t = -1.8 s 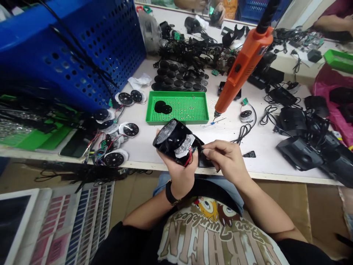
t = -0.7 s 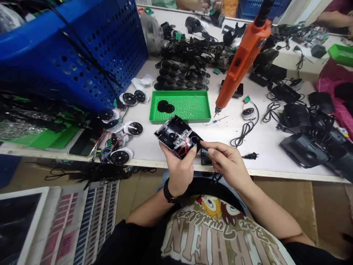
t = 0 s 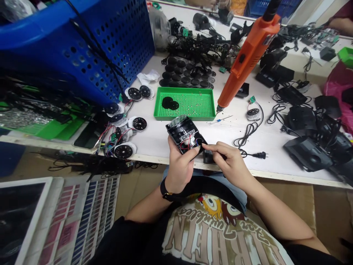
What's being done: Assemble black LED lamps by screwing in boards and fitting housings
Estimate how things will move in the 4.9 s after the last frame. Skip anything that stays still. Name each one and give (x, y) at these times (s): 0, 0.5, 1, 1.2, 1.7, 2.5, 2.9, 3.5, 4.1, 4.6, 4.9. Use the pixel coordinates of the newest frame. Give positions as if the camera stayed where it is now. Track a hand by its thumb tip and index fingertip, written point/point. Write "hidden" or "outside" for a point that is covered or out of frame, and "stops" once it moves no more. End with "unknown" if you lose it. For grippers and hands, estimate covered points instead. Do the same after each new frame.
black lamp body with lens, wiring and cord: (186, 137) (199, 139) (201, 139) (200, 141) (207, 136) (161, 150) (169, 152) (187, 145) (191, 143) (196, 145) (200, 146)
black housing cover with bracket: hidden (180, 133) (180, 133) (180, 133) (180, 133) (182, 134) (189, 135) (233, 130) (216, 142) (212, 147) (214, 145)
left hand: (201, 147)/(182, 128) (207, 152)/(201, 130) (214, 160)/(205, 133) (211, 157)/(203, 131) (211, 151)/(206, 132) (169, 157)/(156, 139) (168, 161)/(160, 136) (175, 152)/(178, 129) (173, 136)/(189, 128) (182, 140)/(191, 130) unknown
right hand: (213, 152)/(200, 147) (218, 160)/(211, 148) (208, 151)/(198, 153) (201, 152)/(198, 150) (207, 150)/(201, 147) (180, 146)/(182, 124) (190, 147)/(188, 124) (223, 150)/(243, 120) (213, 152)/(216, 130) (200, 156)/(187, 154) (201, 158)/(191, 158)

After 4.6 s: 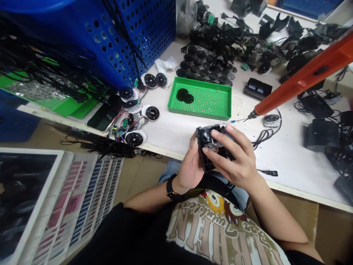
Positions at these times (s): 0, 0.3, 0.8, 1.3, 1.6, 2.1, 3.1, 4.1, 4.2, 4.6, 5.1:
black lamp body with lens, wiring and cord: (211, 146) (213, 147) (214, 147) (204, 142) (205, 143) (208, 147) (211, 144) (212, 142) (215, 144) (227, 163) (234, 163)
black housing cover with bracket: (227, 151) (229, 149) (231, 146) (232, 144) (235, 143) (227, 145) (219, 140) (211, 138) (214, 141) (224, 159) (234, 160)
right hand: (212, 158)/(201, 154) (213, 159)/(202, 157) (211, 154)/(207, 155) (230, 155)/(243, 135) (234, 153)/(247, 137) (219, 165)/(244, 145) (223, 162)/(234, 134) (237, 146)/(229, 137) (234, 147)/(229, 134) (237, 159)/(227, 144) (238, 150)/(228, 140)

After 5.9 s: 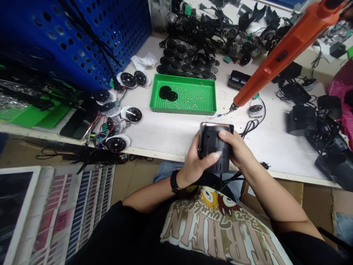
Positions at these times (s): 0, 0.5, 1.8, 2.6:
black lamp body with lens, wiring and cord: (215, 149) (203, 137) (223, 141) (235, 147)
black housing cover with bracket: (215, 146) (203, 129) (224, 138) (236, 143)
left hand: (221, 153)/(213, 129) (200, 121)/(209, 123) (223, 139)/(227, 131) (232, 142)/(219, 126)
right hand: (217, 131)/(212, 130) (227, 144)/(221, 130) (247, 138)/(232, 126) (243, 156)/(235, 136)

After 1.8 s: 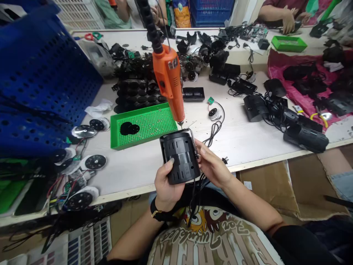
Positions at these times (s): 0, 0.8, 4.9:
black lamp body with lens, wiring and cord: (180, 158) (189, 161) (246, 134)
black housing cover with bracket: (180, 155) (189, 157) (246, 132)
left hand: (172, 159)/(182, 147) (180, 159)/(172, 146) (191, 80)/(187, 84)
right hand: (198, 148)/(189, 139) (194, 168)/(191, 148) (212, 159)/(216, 147)

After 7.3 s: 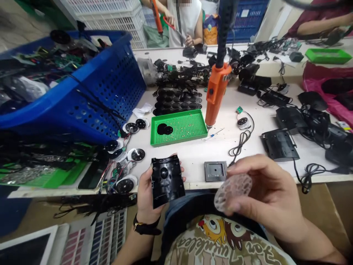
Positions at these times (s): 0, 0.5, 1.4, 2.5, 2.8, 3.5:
black housing half shell: (167, 180) (190, 184) (203, 185) (207, 186) (213, 188) (225, 198)
clear honeycomb lens: (233, 193) (222, 159) (207, 158) (210, 165) (224, 182) hidden
left hand: (154, 166)/(173, 157) (178, 169)/(192, 156) (189, 164)/(211, 171) (199, 182)/(210, 165) (218, 219)/(210, 172) (242, 216)/(235, 198)
right hand: (221, 197)/(231, 172) (215, 160)/(214, 150) (212, 154)/(203, 154) (240, 151)/(213, 153) (250, 164)/(214, 158) (224, 183)/(218, 187)

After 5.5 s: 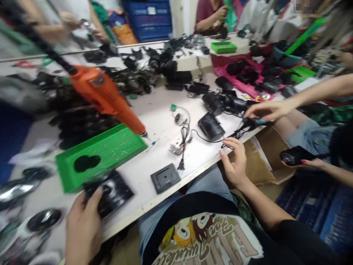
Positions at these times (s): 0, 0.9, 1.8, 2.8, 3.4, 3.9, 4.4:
round LED module with green circuit board: (177, 149) (174, 153) (147, 184) (159, 184) stops
orange electric screwdriver: (108, 98) (108, 98) (108, 98) (101, 121) (145, 152) (115, 149) (131, 155)
left hand: (104, 184)/(104, 182) (181, 156)/(172, 142) (157, 188)/(158, 169) (169, 182)/(161, 168) stops
right hand: (223, 152)/(223, 144) (198, 147)/(194, 136) (189, 193)/(177, 172) (94, 112)/(90, 80) (152, 158)/(147, 118) (130, 156)/(130, 136) (140, 173)/(140, 137)

